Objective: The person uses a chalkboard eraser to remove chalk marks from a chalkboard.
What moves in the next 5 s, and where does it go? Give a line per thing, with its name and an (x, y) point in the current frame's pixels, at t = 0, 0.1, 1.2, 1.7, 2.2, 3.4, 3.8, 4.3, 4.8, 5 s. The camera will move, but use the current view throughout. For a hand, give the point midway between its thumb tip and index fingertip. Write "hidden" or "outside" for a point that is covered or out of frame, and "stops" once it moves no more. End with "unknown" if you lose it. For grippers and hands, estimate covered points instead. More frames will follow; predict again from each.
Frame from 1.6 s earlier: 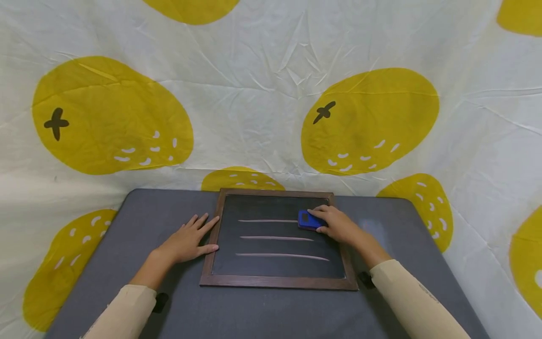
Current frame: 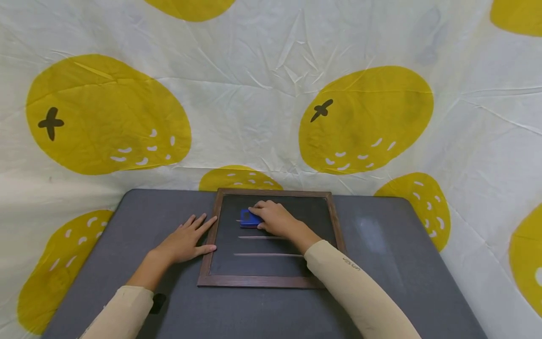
blue chalkboard eraser: (254, 218) (249, 218) (232, 217) (242, 219) (266, 220) (313, 221) (307, 220) (277, 219) (248, 218) (239, 218)
right hand: (257, 218) (253, 218) (236, 217) (246, 220) (272, 220) (318, 221) (310, 221) (280, 220) (251, 219) (242, 218)

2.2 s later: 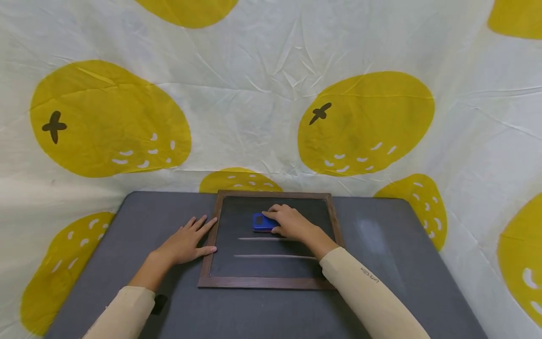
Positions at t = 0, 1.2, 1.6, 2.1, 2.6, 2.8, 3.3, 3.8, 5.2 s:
blue chalkboard eraser: (266, 222) (312, 223) (306, 222) (276, 221) (247, 220) (238, 220) (232, 219) (233, 220) (288, 220)
right hand: (271, 223) (317, 223) (310, 223) (280, 222) (250, 221) (241, 220) (234, 219) (237, 221) (293, 221)

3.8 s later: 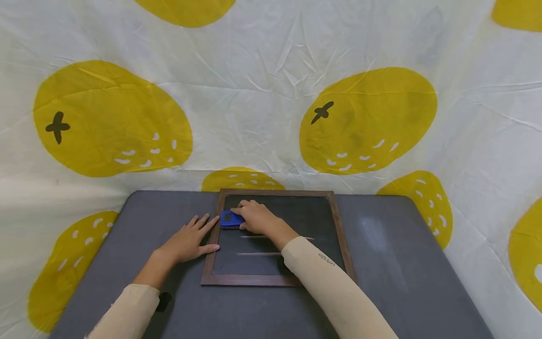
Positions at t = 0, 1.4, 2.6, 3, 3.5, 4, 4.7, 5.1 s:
blue chalkboard eraser: (235, 219) (289, 219) (313, 223) (315, 227) (316, 239) (312, 241) (279, 236) (258, 233)
right hand: (239, 220) (295, 220) (318, 223) (319, 228) (321, 239) (316, 242) (282, 238) (261, 235)

